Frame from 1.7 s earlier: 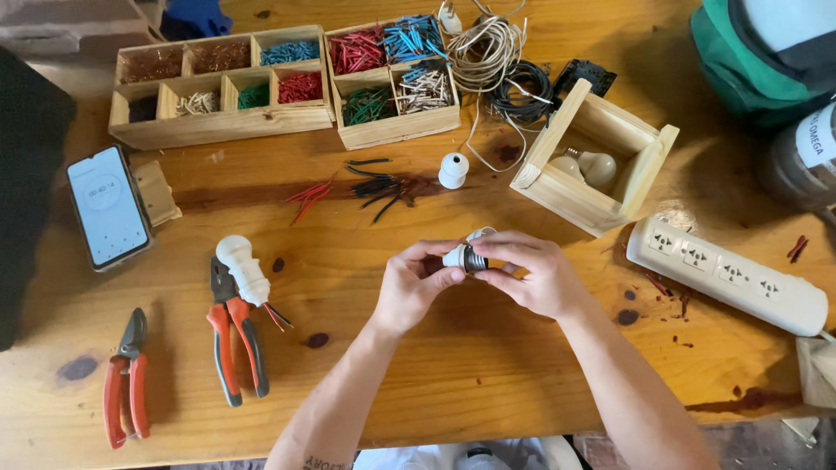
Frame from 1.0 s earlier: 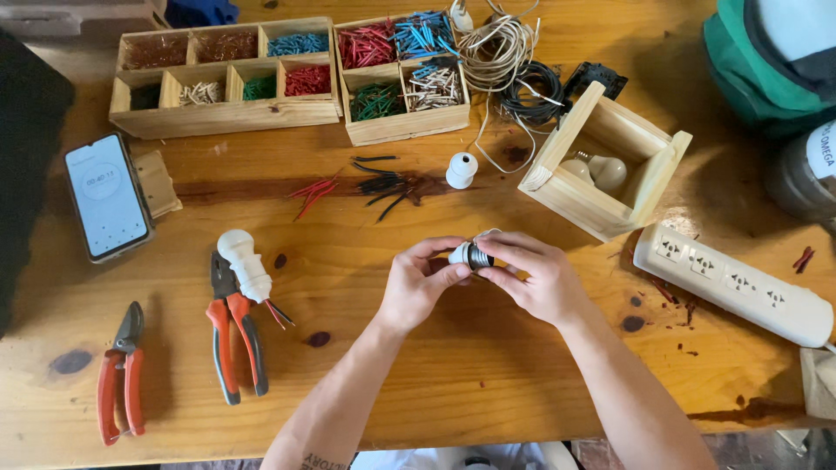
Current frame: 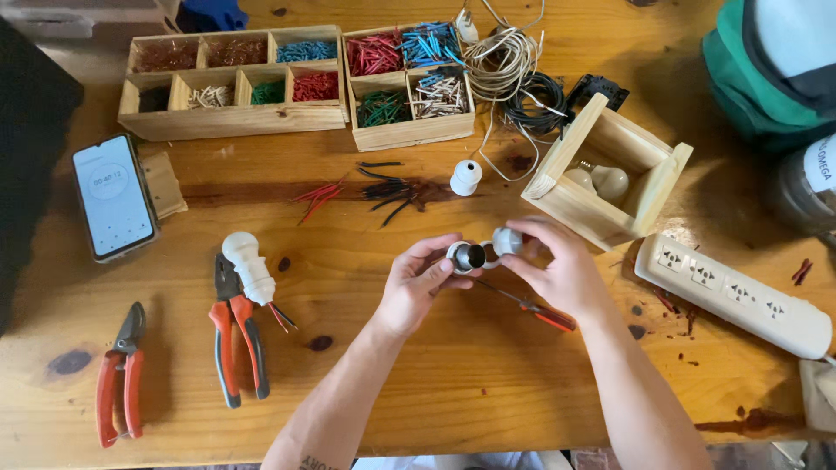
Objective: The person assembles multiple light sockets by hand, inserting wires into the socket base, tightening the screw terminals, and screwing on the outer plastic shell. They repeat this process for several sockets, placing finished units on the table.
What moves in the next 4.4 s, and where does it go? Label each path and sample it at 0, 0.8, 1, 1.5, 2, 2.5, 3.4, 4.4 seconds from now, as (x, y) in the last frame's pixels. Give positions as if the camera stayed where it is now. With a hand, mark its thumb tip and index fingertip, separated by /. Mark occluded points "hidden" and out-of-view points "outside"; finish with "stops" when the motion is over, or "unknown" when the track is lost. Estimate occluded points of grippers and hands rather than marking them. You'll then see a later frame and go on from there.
white lamp socket: (465, 256) (473, 261) (474, 264) stops
white threaded socket ring: (507, 240) (488, 262) stops
left hand: (447, 262)/(455, 236) (473, 277)/(470, 245) (477, 279)/(472, 247) (483, 284)/(473, 249) (482, 286)/(476, 250) (482, 282)/(473, 247) (483, 283)/(474, 247) (482, 286)/(481, 254)
right hand: (501, 261)/(502, 225) (488, 278)/(486, 246) (486, 282)/(484, 249) (486, 284)/(485, 248) (485, 279)/(489, 245) (483, 280)/(483, 243) (487, 279)/(486, 249) (491, 275)/(490, 250)

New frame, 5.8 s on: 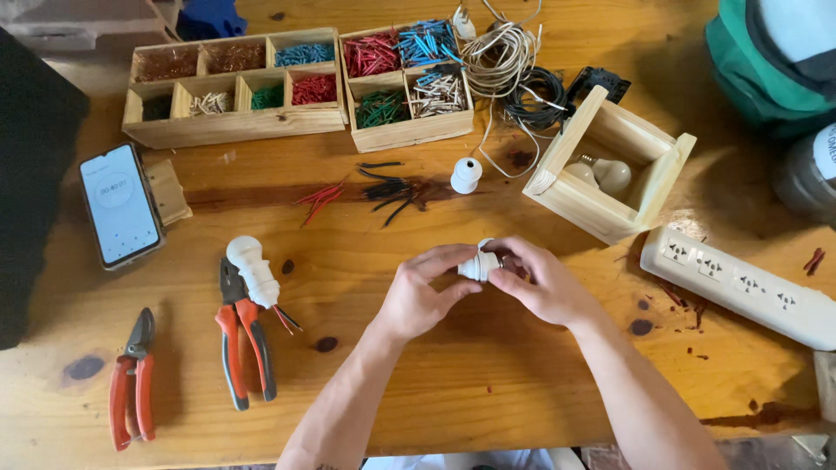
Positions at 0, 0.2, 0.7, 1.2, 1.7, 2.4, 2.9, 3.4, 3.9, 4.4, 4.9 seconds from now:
white socket outer shell: (486, 244) (486, 244) (486, 244) (486, 244) (486, 244) (491, 251) (491, 263) (491, 264) (488, 262) (493, 267) (492, 268)
left hand: (481, 289)/(479, 253) (482, 292)/(478, 252) (484, 294)/(479, 254) (487, 295)/(482, 254) (479, 295)/(481, 255) (465, 283)/(465, 248) stops
right hand: (492, 264)/(483, 256) (485, 282)/(487, 245) (492, 268)/(487, 266) (488, 281)/(484, 258) (487, 270)/(484, 258) (487, 278)/(488, 237) (484, 281)/(481, 248) (483, 282)/(487, 247) (490, 281)/(484, 238) (498, 255)/(495, 241) (494, 267)/(495, 271)

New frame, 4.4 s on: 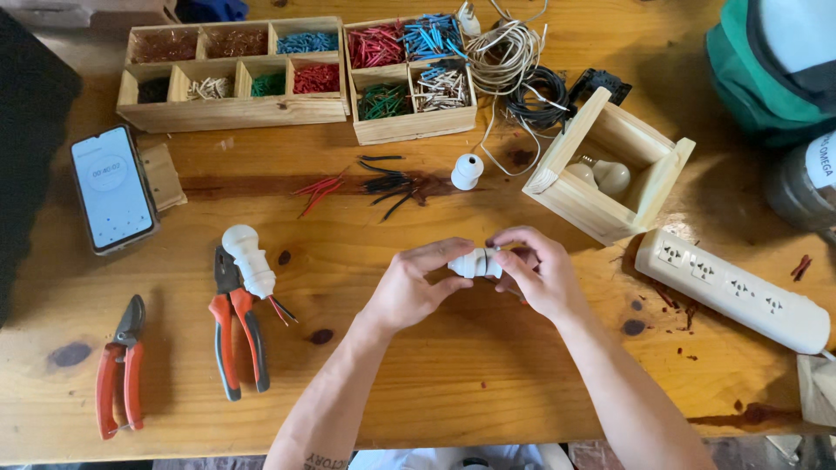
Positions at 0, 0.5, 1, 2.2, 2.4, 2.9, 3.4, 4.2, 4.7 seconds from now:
white lamp socket: (470, 264) (474, 265) (472, 259) (476, 267) (477, 269) (472, 268) (479, 192) (484, 205) (484, 205)
white lamp socket with red and black wires: (256, 274) (256, 274) (256, 274) (256, 274) (256, 274) (256, 274) (256, 274) (258, 266) (445, 276)
white light bulb: (240, 242) (240, 242) (240, 242) (240, 242) (240, 242) (240, 242) (240, 242) (251, 237) (481, 278)
left hand: (470, 282)/(472, 245) (469, 282)/(474, 247) (468, 279)/(467, 241) (474, 290)/(472, 250) (474, 290)/(473, 251) (476, 292)/(472, 251) (471, 279)/(473, 271) (278, 270)/(235, 272) (431, 303)/(447, 292)
right hand: (498, 251)/(494, 237) (493, 263)/(493, 267) (489, 277)/(485, 235) (485, 289)/(487, 253) (487, 293)/(488, 269) (481, 283)/(477, 251) (471, 210)/(493, 184) (519, 256)/(525, 243) (472, 290)/(461, 265)

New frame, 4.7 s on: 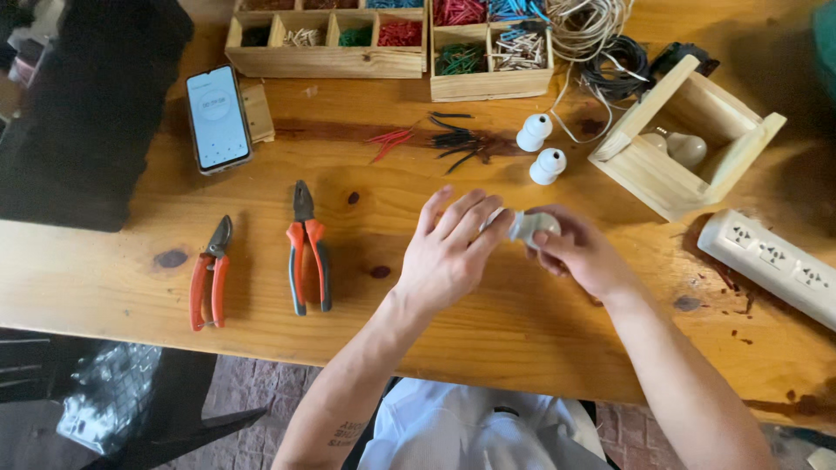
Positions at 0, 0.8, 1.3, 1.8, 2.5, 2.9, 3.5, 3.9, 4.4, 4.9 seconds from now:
white lamp socket with red and black wires: (506, 223) (519, 219) (503, 209) (508, 215) (510, 217) (503, 213) (516, 215) (504, 219) (506, 218) (520, 211)
white light bulb: (539, 228) (565, 223) (551, 212) (555, 220) (558, 227) (556, 218) (570, 221) (564, 226) (570, 225) (573, 224)
left hand: (493, 240)/(509, 231) (546, 232)/(535, 208) (531, 210)/(522, 199) (531, 219)/(524, 205) (534, 220)/(527, 206) (523, 207)/(519, 203) (533, 232)/(527, 202) (517, 209)/(513, 209) (522, 215)/(519, 218) (537, 230)/(531, 203)
right hand: (529, 240)/(519, 219) (561, 226)/(543, 210) (571, 237)/(551, 225) (560, 222)/(554, 201) (566, 222)/(551, 203) (550, 227)/(547, 223) (564, 219)/(564, 202) (552, 232)/(560, 221) stops

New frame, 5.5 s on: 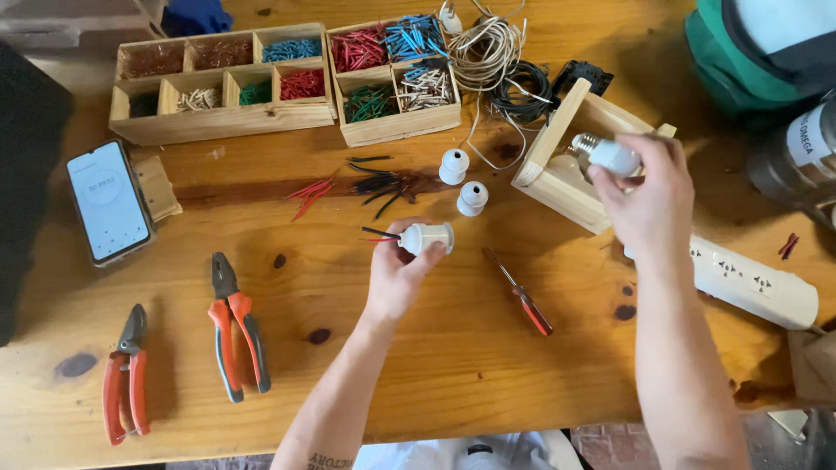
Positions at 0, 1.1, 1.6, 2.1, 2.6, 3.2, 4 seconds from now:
white lamp socket with red and black wires: (427, 239) (455, 250) (445, 244) (439, 253) (446, 249) (424, 238) (455, 254)
white light bulb: (610, 155) (596, 134) stops
white socket outer shell: (445, 238) (472, 248) (464, 245) (462, 257) (472, 252) (459, 238) hidden
white threaded socket ring: hidden hidden hidden hidden hidden (437, 237) (466, 255)
left hand: (438, 241)/(426, 228) (470, 265)/(462, 238) (458, 243)/(451, 246) (459, 249)/(448, 249) (461, 258)/(443, 223) (435, 239)/(432, 218) (452, 248)/(468, 230)
right hand: (590, 173)/(611, 142) (477, 255)/(467, 240) (481, 261)/(479, 241) (457, 273)/(460, 246) (459, 263)/(463, 240) (459, 253)/(465, 236) (459, 273)/(468, 242)

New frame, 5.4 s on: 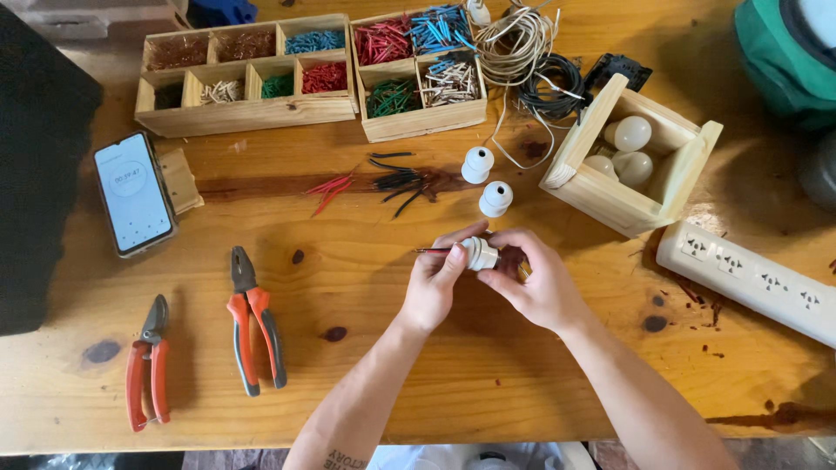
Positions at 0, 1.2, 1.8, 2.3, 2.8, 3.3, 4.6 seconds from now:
white lamp socket with red and black wires: (477, 255) (479, 257) (414, 223) (450, 241) (503, 241) (494, 265) (471, 276)
red-handled screwdriver: (562, 333) (562, 333) (562, 333) (562, 333) (562, 333) hidden (548, 271)
white threaded socket ring: (489, 256) (491, 260) (447, 253) stops
white socket cap: hidden hidden (404, 222) (440, 238) (411, 225) (417, 235) (417, 235)
left hand: (467, 246)/(484, 230) (472, 250)/(487, 235) (388, 214)/(408, 198) (444, 234)/(450, 222) (419, 226)/(407, 208) (498, 282)/(485, 265) (476, 286)/(476, 274)
right hand: (481, 270)/(489, 238) (493, 260)/(487, 250) (453, 262)/(453, 255) (446, 259)/(452, 223) (494, 258)/(505, 225) (485, 277)/(499, 252) (547, 280)/(545, 264)

